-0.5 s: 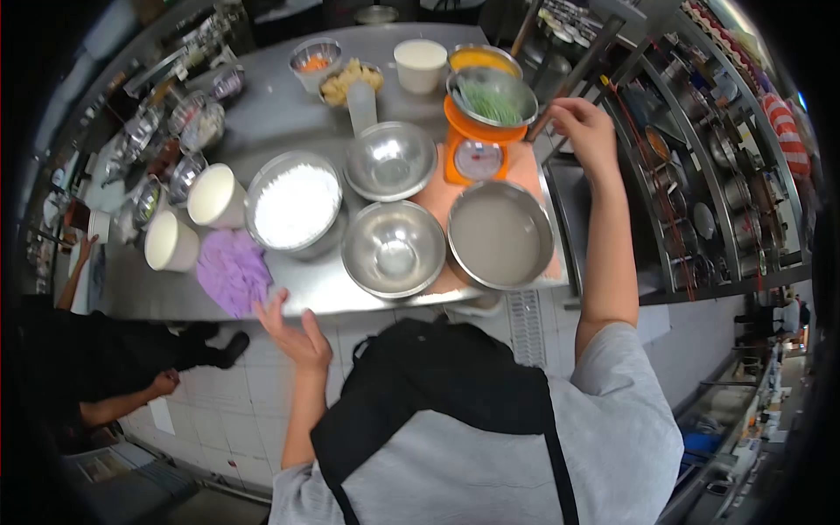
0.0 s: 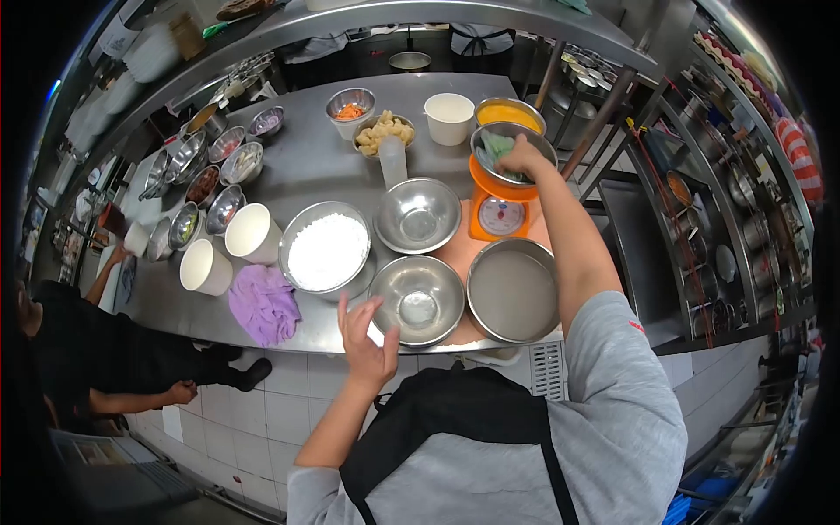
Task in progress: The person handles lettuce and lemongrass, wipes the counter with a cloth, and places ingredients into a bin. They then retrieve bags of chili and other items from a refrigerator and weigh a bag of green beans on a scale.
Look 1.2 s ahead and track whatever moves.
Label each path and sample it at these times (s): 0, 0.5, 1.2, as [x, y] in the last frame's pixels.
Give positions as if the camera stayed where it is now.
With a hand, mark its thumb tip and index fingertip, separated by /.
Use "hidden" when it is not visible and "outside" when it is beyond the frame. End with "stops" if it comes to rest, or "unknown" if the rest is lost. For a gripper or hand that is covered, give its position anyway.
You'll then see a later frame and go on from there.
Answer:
clear plastic bag of green beans: [500, 152] [644, 240] [500, 243]
stainless steel mixing bowl: [513, 154] [515, 154] [392, 218]
left hand: [394, 326]/[375, 302] [486, 154]/[464, 142] [357, 315]/[308, 289]
right hand: [497, 169]/[516, 143] [665, 259]/[629, 206] [518, 274]/[481, 231]

